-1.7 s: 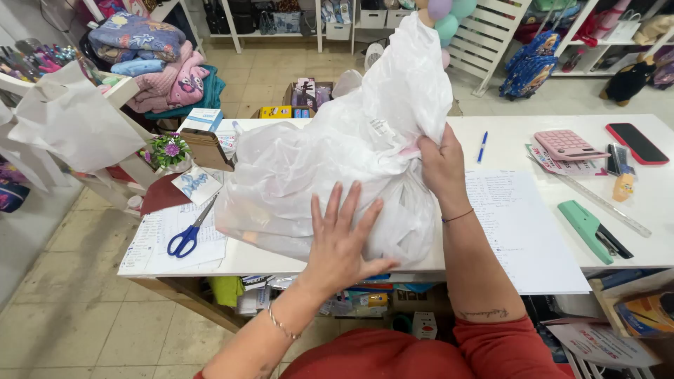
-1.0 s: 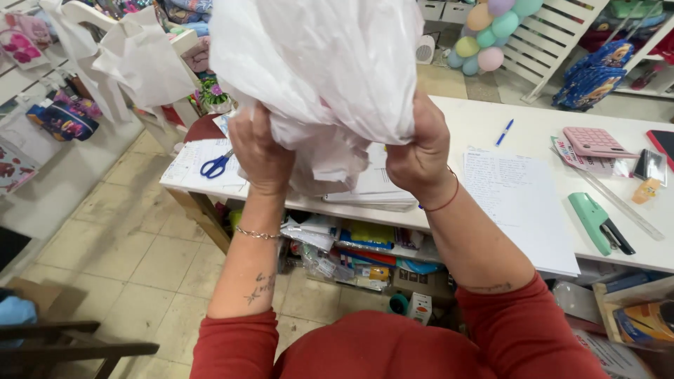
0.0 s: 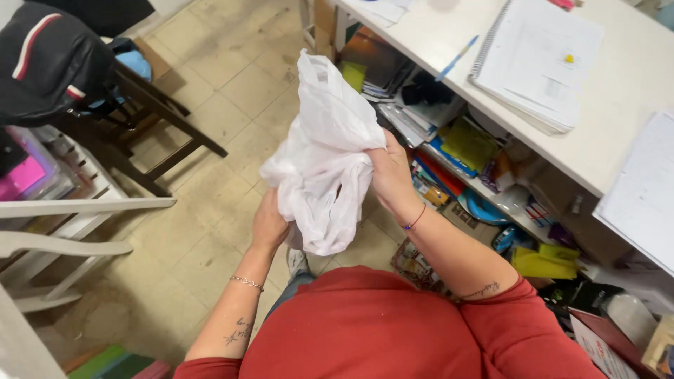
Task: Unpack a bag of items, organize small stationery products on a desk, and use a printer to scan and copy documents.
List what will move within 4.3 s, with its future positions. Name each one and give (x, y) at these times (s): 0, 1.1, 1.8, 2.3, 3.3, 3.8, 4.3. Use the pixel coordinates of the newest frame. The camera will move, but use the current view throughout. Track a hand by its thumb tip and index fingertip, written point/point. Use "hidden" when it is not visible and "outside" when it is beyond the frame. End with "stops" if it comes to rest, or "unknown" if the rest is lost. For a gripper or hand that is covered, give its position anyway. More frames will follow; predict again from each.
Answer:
white plastic bag: (321, 158) (303, 212) (337, 179) (343, 181) (353, 180) stops
left hand: (295, 201)/(285, 178) (304, 223)/(311, 220) (325, 201)/(329, 191) (327, 205)/(328, 204) (329, 217)/(332, 216) (363, 228)/(367, 229) (415, 216)/(419, 216)
right hand: (365, 140)/(357, 127) (296, 241)/(299, 207) (338, 191)/(330, 184) (366, 173)/(377, 171) (361, 213)/(359, 209) (372, 240)/(371, 231) (425, 232)/(420, 221)

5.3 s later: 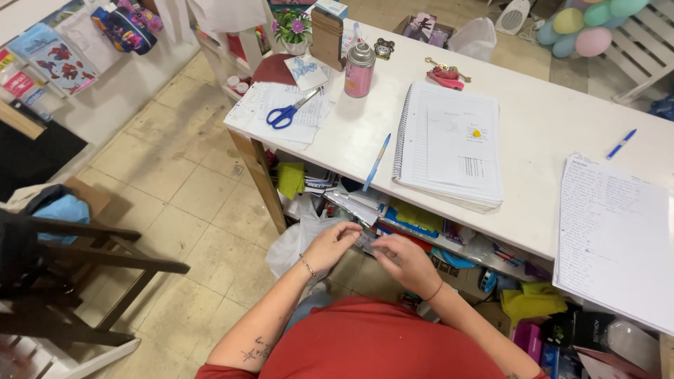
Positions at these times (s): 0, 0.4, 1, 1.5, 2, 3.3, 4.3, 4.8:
blue-handled scissors: (291, 109) (291, 109) (288, 113) (344, 230) outside outside outside outside
light blue pen: (377, 162) (369, 146) (375, 127) (432, 158) stops
left hand: (357, 236)/(360, 232) (292, 157)/(294, 152) (289, 133)/(287, 114) (345, 238)/(354, 220) outside outside outside outside
right hand: (376, 256)/(374, 247) (335, 191)/(340, 171) (331, 172)/(339, 158) (344, 254)/(362, 228) outside outside outside outside

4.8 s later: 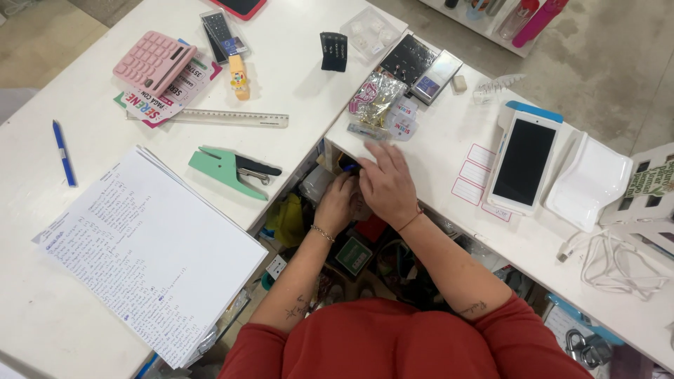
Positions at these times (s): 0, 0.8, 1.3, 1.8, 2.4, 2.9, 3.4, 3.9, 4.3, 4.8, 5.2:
SIFAP packet of gold fasteners: (377, 107) (366, 122) (366, 171) (323, 245) outside outside outside outside outside outside outside
left hand: (357, 195)/(356, 178) (343, 164)/(341, 149) (344, 186)/(325, 157) (286, 289)/(283, 279) outside outside outside outside outside outside outside
right hand: (363, 172)/(361, 159) (368, 181)/(372, 153) (396, 220)/(391, 201) (354, 263)/(348, 237) outside outside outside outside outside outside outside

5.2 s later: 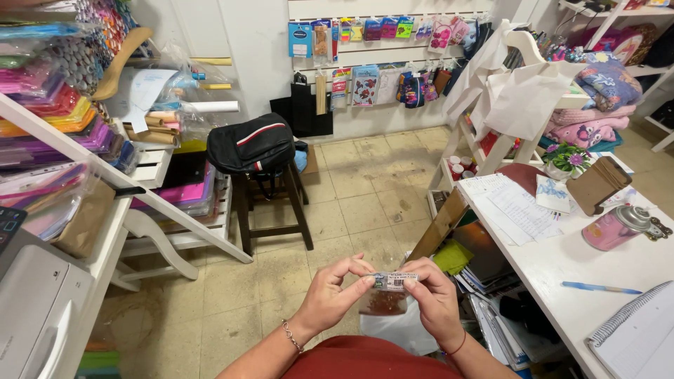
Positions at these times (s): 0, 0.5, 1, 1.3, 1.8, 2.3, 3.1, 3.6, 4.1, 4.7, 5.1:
SIFAP packet of gold fasteners: (389, 291) (383, 289) (389, 296) (385, 292) (386, 286) (348, 246) (312, 147) (361, 83) (366, 53) outside outside
left hand: (370, 279)/(366, 280) (375, 285)/(374, 283) (382, 293)/(382, 288) (377, 289)/(376, 289) (369, 281)/(372, 275) (336, 237)/(332, 237) (300, 146)/(299, 146) (350, 83)/(344, 86) (359, 47)/(358, 53) outside outside
right hand: (409, 282)/(405, 286) (392, 291)/(388, 288) (396, 295)/(397, 297) (401, 290)/(392, 289) (399, 282)/(390, 282) (366, 244)/(356, 246) (322, 144)/(318, 143) (369, 77)/(367, 77) (367, 67)/(372, 50) (368, 9)/(369, 3) outside

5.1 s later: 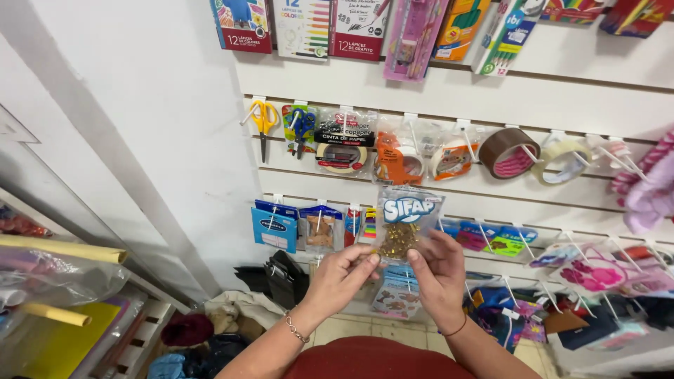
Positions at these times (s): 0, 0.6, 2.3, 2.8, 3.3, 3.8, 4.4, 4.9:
SIFAP packet of gold fasteners: (403, 224) (447, 82) hidden hidden hidden hidden hidden hidden
left hand: (374, 261)/(380, 254) (399, 117)/(400, 93) unknown
right hand: (413, 257)/(429, 233) (434, 138)/(452, 113) unknown

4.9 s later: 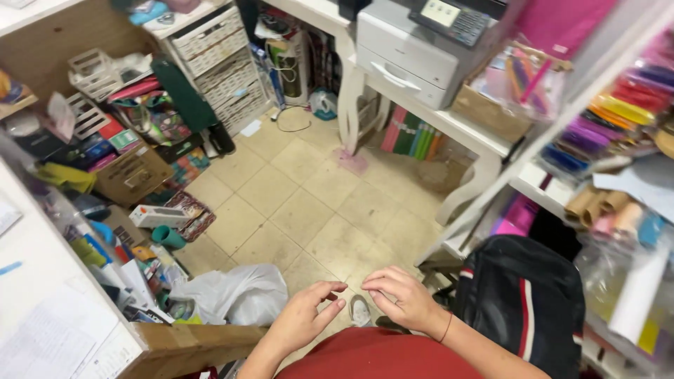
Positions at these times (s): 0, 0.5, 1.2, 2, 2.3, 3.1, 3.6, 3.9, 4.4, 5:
clear packet of magenta pipe cleaners: (535, 82) (535, 82) (535, 82) (523, 94) (512, 100) (482, 126) (486, 130) (477, 129) (483, 131) (543, 158)
left hand: (343, 301)/(344, 285) (271, 187)/(271, 181) (310, 89)/(317, 88) (448, 98)/(450, 102) (467, 96)/(470, 101) (497, 112)/(503, 119) (504, 124)/(509, 132) (498, 130)/(502, 137) (499, 125)/(502, 130) (499, 116)/(502, 112)
right hand: (377, 294)/(368, 289) (298, 172)/(290, 170) (325, 105)/(320, 102) (499, 106)/(508, 98) (509, 106)/(510, 103) (496, 142)/(499, 141) (505, 145)/(497, 147) (496, 150)/(493, 153) (501, 142)/(502, 138) (551, 167)/(554, 166)

